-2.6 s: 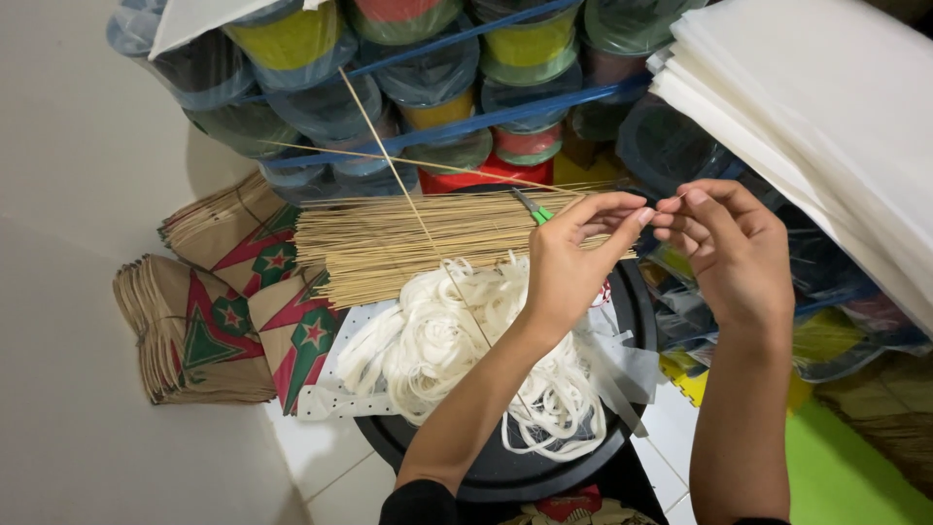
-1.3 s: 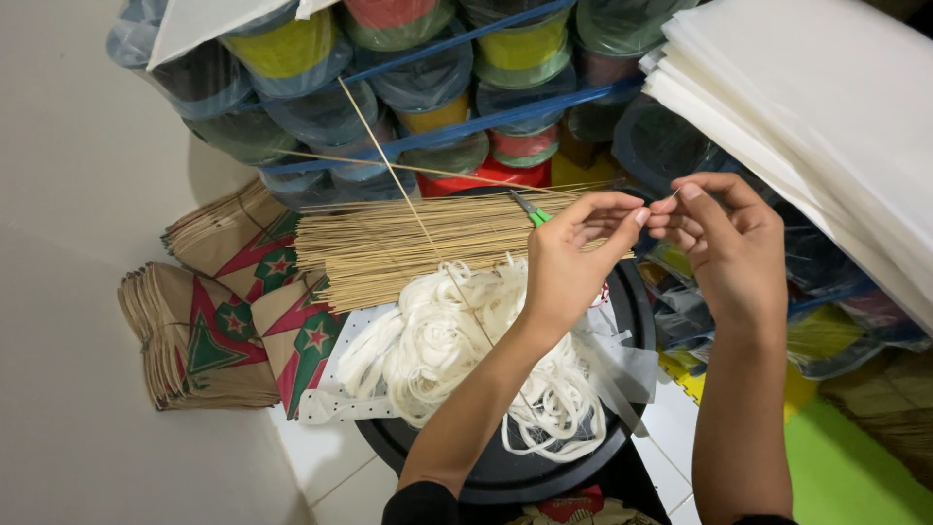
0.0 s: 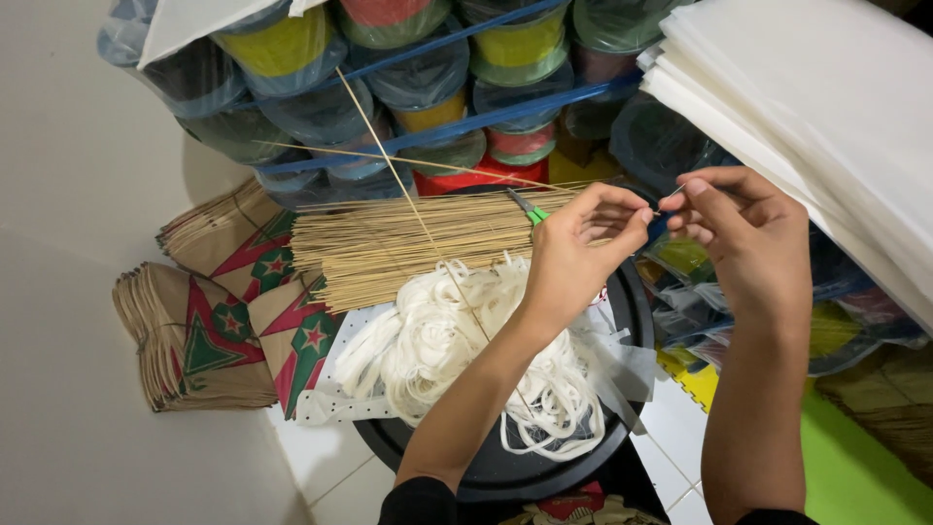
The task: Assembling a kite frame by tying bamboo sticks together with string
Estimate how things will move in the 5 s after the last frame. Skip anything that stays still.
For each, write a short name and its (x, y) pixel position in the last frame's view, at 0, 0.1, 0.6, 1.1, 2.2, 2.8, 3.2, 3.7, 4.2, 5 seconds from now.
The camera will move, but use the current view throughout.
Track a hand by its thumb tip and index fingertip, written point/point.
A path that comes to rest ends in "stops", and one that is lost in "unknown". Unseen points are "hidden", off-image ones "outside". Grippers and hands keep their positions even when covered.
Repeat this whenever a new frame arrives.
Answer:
crossed bamboo kite frame with thread: (388, 157) (388, 157) (379, 168) (389, 163) (369, 188) (374, 192) (360, 192) (385, 198) (374, 182) (367, 189)
left hand: (647, 221)/(645, 213) (649, 221)/(645, 214) (642, 214)/(639, 205) (646, 220)/(642, 209) (655, 238)/(649, 221) (653, 246)/(655, 227) (652, 241)/(643, 225) stops
right hand: (689, 182)/(681, 185) (695, 184)/(683, 188) (667, 230)/(663, 226) (660, 226)/(649, 229) (671, 231)/(687, 231) (668, 230)/(686, 239) (672, 229)/(698, 242) (659, 236)/(683, 266) (663, 233)/(685, 250) (653, 236)/(662, 242)

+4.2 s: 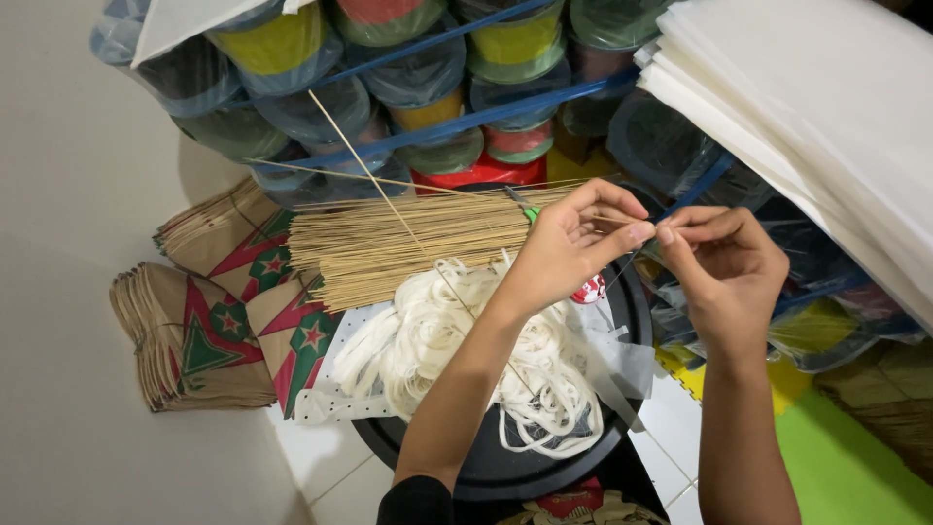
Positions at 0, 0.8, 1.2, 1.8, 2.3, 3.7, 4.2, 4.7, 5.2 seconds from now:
crossed bamboo kite frame with thread: (372, 178) (365, 185) (393, 183) (377, 179) (371, 189) (406, 198) (412, 193) (422, 188) (423, 189)
left hand: (648, 233)/(641, 218) (651, 230)/(650, 217) (654, 239)/(650, 221) (652, 242)/(650, 226) (650, 240)/(645, 208) (642, 248)/(635, 226) (663, 252)/(658, 256) (667, 257)/(663, 261) (665, 259)/(663, 261)
right hand: (662, 229)/(684, 245) (652, 232)/(661, 238) (661, 240)/(672, 246) (658, 251)/(658, 255) (648, 257)/(649, 250) (670, 241)/(669, 245) (671, 251)/(678, 248) (685, 255)/(680, 250) (667, 273)/(665, 276)

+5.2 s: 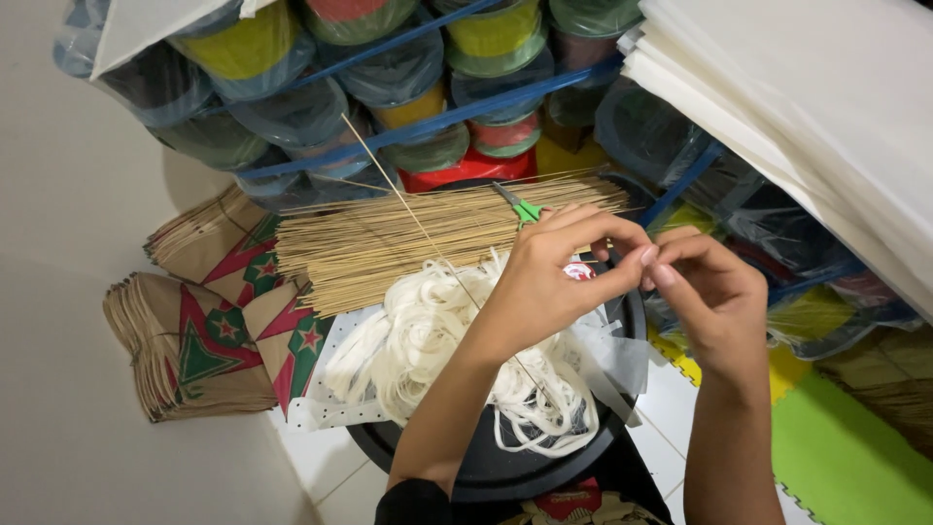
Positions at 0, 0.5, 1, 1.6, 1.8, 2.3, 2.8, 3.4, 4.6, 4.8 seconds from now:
left hand: (648, 256)/(646, 258) (649, 268)/(651, 259) (648, 264)/(656, 258) (650, 261)/(655, 253) (653, 260)/(655, 253) (657, 258)/(662, 252) (644, 247)/(654, 239) (644, 256)/(654, 251) (655, 264)/(655, 283) (651, 262)/(649, 280)
right hand: (653, 267)/(652, 270) (671, 279)/(669, 287) (659, 264)/(663, 264) (661, 268)/(665, 254) (663, 266)/(666, 257) (669, 263)/(675, 257) (660, 251)/(668, 245) (657, 254)/(666, 247) (662, 284)/(667, 259) (659, 297)/(654, 270)

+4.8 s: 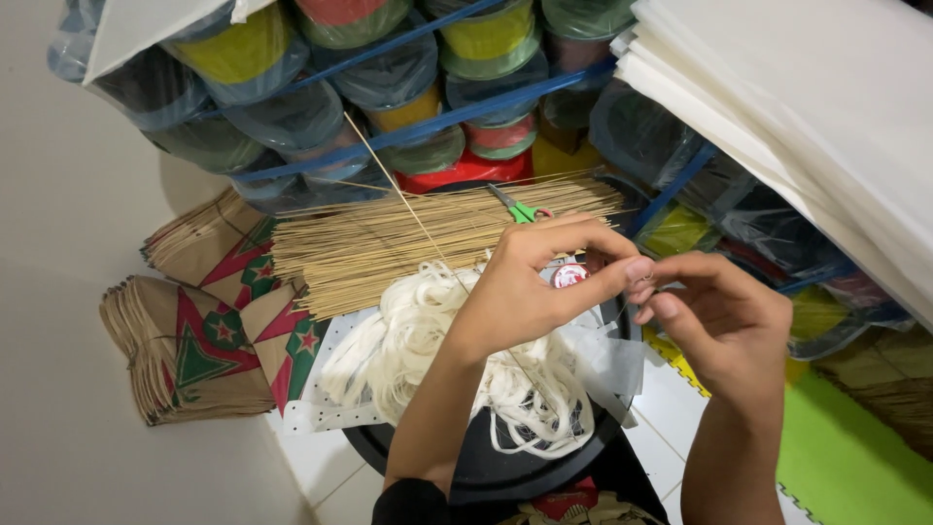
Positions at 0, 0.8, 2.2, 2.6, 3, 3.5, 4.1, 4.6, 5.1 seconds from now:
left hand: (645, 264)/(643, 282) (645, 270)/(650, 275) (647, 270)/(642, 277) (643, 263)/(632, 274) (641, 259)/(641, 272) (640, 256)/(643, 263) (640, 254)/(643, 261) (646, 260)/(649, 258) (651, 273)/(640, 264)
right hand: (654, 299)/(649, 272) (656, 271)/(659, 277) (651, 276)/(660, 277) (639, 286)/(662, 295) (634, 286)/(656, 292) (642, 280)/(658, 286) (637, 279)/(658, 286) (645, 278)/(662, 282) (635, 271)/(657, 277)

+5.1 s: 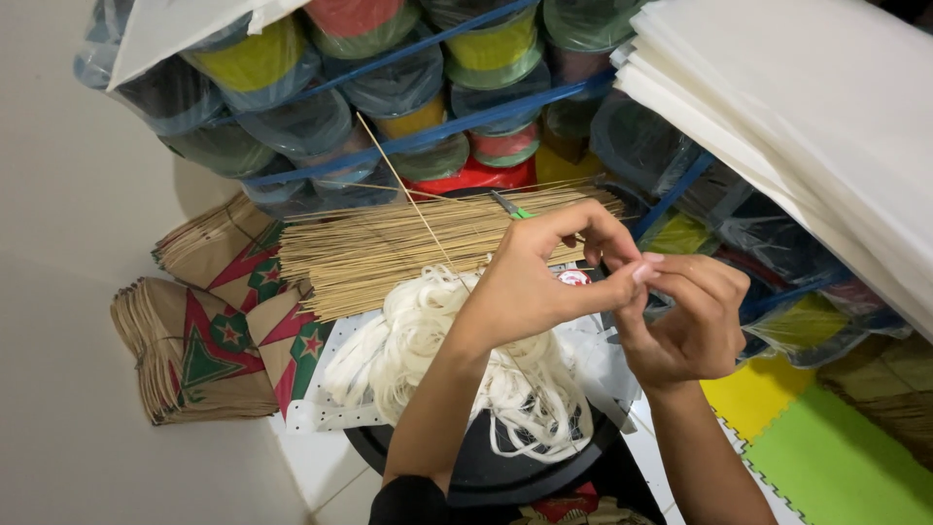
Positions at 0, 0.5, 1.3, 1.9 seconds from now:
left hand: (645, 273)/(634, 264) (641, 276)/(640, 270) (630, 256)/(627, 248) (618, 259)/(620, 251)
right hand: (631, 273)/(652, 279) (639, 260)/(655, 265) (660, 249)/(653, 241) (653, 251)/(642, 239)

